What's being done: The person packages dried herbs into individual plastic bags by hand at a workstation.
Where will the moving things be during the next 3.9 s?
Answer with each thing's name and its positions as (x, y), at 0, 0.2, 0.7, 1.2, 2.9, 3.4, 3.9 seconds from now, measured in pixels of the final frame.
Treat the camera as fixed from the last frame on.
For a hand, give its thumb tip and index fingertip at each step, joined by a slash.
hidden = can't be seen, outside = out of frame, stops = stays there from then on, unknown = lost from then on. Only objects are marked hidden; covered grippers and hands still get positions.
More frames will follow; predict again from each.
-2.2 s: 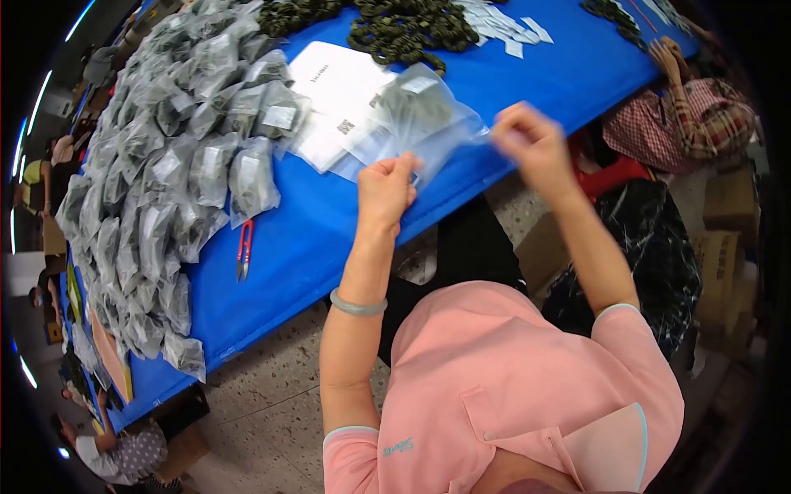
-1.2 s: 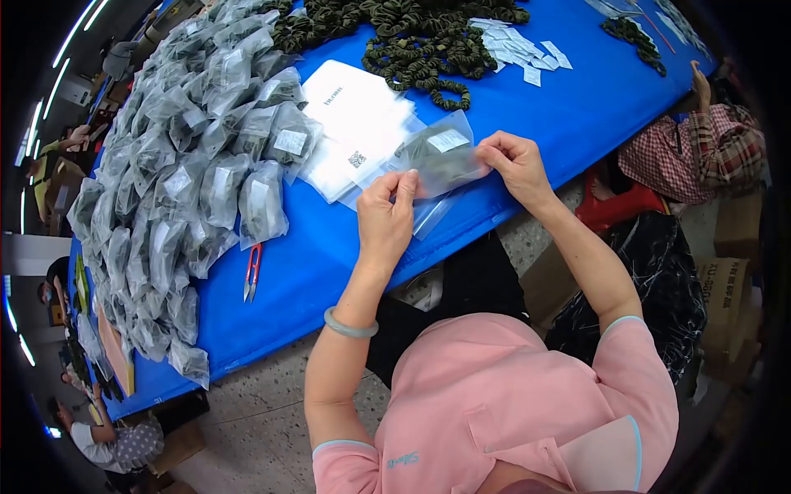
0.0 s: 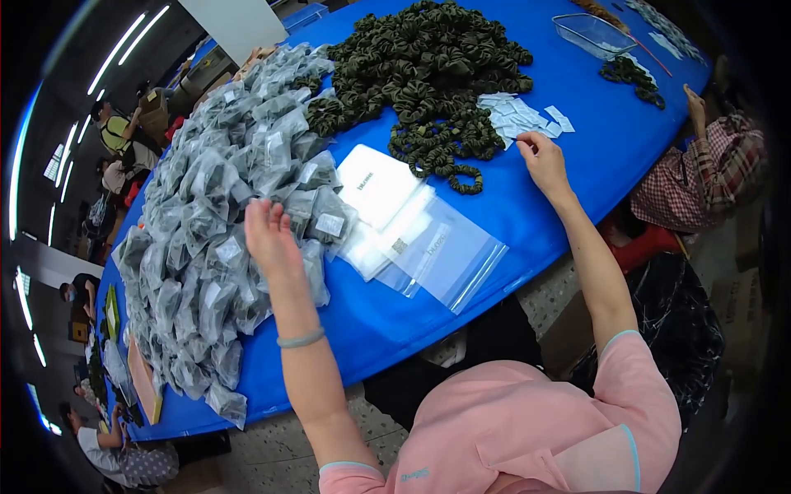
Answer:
large olive green scrunchie: hidden hidden hidden (423, 101) (504, 204) stops
small white sachet: hidden hidden hidden hidden hidden (534, 144) (502, 197)
left hand: (260, 205)/(263, 199) (388, 215)/(381, 201) (423, 221)/(422, 211) (420, 228)/(421, 219) (446, 264)/(444, 252) (441, 270)/(439, 259) (433, 277)/(432, 268)
right hand: (520, 147)/(518, 139) (483, 139)/(481, 129) (428, 97)/(429, 80) (427, 115)/(422, 101) (520, 197)/(519, 186) (538, 157)/(539, 153) (517, 216)/(504, 199)

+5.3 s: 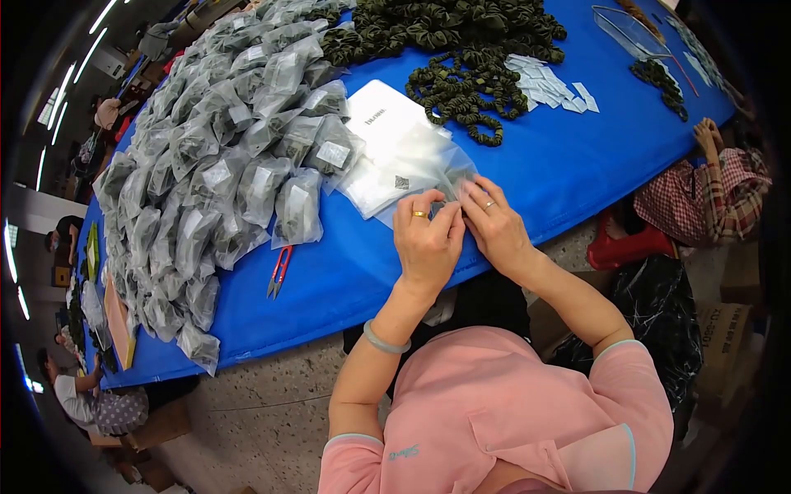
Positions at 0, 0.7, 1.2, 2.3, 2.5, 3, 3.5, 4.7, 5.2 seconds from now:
translucent self-seal plastic bag: (435, 175) (366, 170) (274, 261) (467, 169) (474, 189) (475, 187) (476, 191) (489, 193) (506, 211)
large olive green scrunchie: (450, 205) (409, 195) (333, 268) (457, 162) (463, 182) (464, 177) (468, 183) (481, 183) (507, 198)
small white sachet: hidden hidden hidden hidden hidden (471, 184) (477, 187) (499, 189) (519, 197)
thin clear adhesive backing strip: hidden hidden hidden hidden hidden hidden (490, 239) (570, 228) hidden
left hand: (451, 209)/(453, 200) (385, 180)/(394, 170) (312, 285)/(320, 263) (464, 224)/(467, 227) (464, 236)/(465, 246) (463, 242)/(469, 256) (472, 242)/(477, 258) (463, 227)/(468, 242) (467, 230)/(481, 216)
right hand: (468, 217)/(458, 195) (431, 211)/(409, 196) (351, 276)/(326, 271) (484, 197)/(472, 168) (486, 219)/(472, 190) (483, 244)/(471, 228) (486, 254)/(484, 252) (605, 244)/(607, 248) (597, 257)/(593, 247)

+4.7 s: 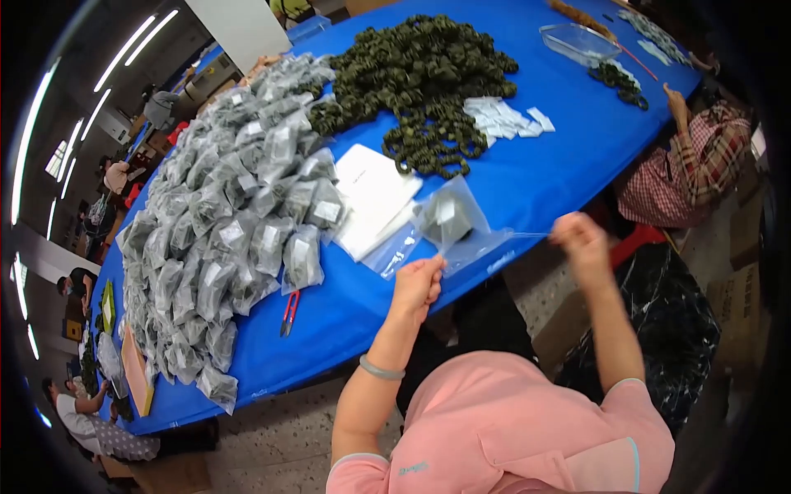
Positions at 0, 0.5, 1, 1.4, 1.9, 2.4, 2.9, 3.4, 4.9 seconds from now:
translucent self-seal plastic bag: (454, 222) (474, 236) (467, 227) (478, 220) (266, 156) (278, 172) (278, 172) (307, 187) hidden
large olive green scrunchie: (446, 215) (474, 224) (468, 225) (477, 219) (267, 153) (278, 173) (278, 173) (307, 187) hidden
small white sachet: (446, 211) (473, 217) (463, 213) (473, 203) (360, 179) (274, 167) (274, 167) hidden hidden
thin olive green scrunchie: hidden hidden hidden hidden (440, 152) (461, 179) (469, 193) stops
small white sachet: hidden hidden hidden hidden hidden hidden (519, 111) hidden (487, 203)
left hand: (437, 255)/(444, 267) (442, 257)/(451, 242) (440, 253)/(438, 260) (455, 231)/(434, 221) (271, 169)/(271, 163) (397, 196)/(394, 180) (426, 211)/(426, 196) (325, 204)/(300, 178) (451, 228)/(455, 228)
right hand: (565, 240)/(567, 243) (562, 254)/(553, 246) (501, 235)/(499, 236) (510, 217)/(513, 217) (439, 155)/(440, 154) (466, 176)/(466, 169) (514, 122)/(515, 115) (466, 233)/(461, 204) (483, 212)/(476, 189)

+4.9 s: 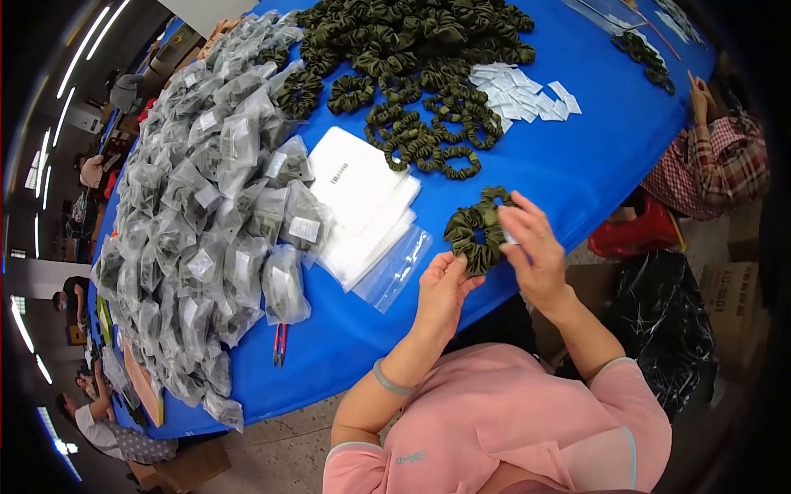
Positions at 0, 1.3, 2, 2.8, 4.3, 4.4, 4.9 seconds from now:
translucent self-seal plastic bag: (356, 191) (356, 191) (345, 182) (397, 219) (403, 165) (403, 164) (366, 186)
thin olive green scrunchie: (497, 205) (468, 241) hidden hidden hidden hidden hidden
large olive green scrunchie: (473, 237) (468, 255) (466, 236) (471, 246) (453, 206) (450, 213) (435, 241)
left hand: (458, 256)/(463, 253) (401, 241)/(400, 220) (345, 197)/(344, 200) (409, 247)/(407, 250) (407, 192)/(409, 190) (418, 192)/(418, 187) (416, 210)/(434, 196)
right hand: (500, 243)/(495, 214) (470, 277)/(467, 229) (484, 251)/(475, 212) (483, 265)/(480, 222) (453, 227)/(444, 191) (451, 232)/(440, 197) (444, 245)/(426, 214)

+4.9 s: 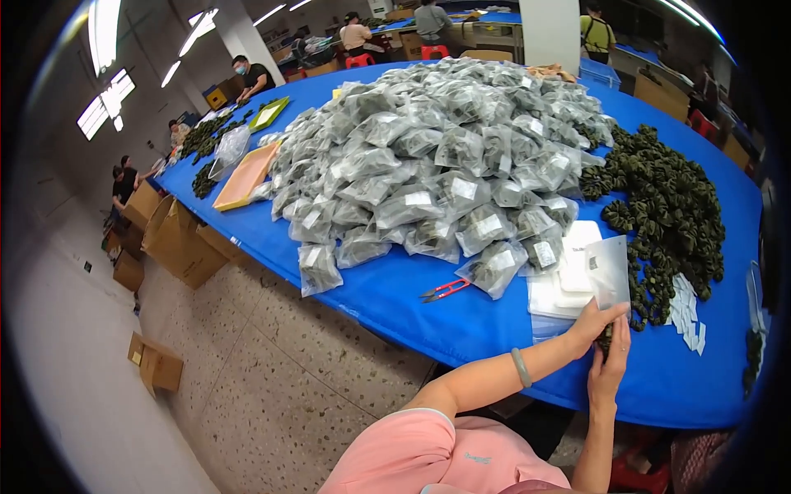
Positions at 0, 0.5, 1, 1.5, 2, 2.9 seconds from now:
translucent self-seal plastic bag: (608, 274) (615, 342) (611, 356) (614, 357) (607, 357) (612, 365)
large olive green scrunchie: (606, 337) (607, 363) (608, 351) (609, 351) (605, 349) (609, 360)
left hand: (625, 310)/(627, 315) (607, 357)/(606, 375) (583, 383)/(568, 385) (574, 388)/(560, 396) (573, 382)/(561, 396) (578, 379)/(594, 374)
right hand: (605, 345)/(620, 318) (600, 391)/(629, 360) (608, 382)/(629, 365) (590, 395)/(594, 391) (571, 393)/(574, 392) (609, 406)/(611, 399)

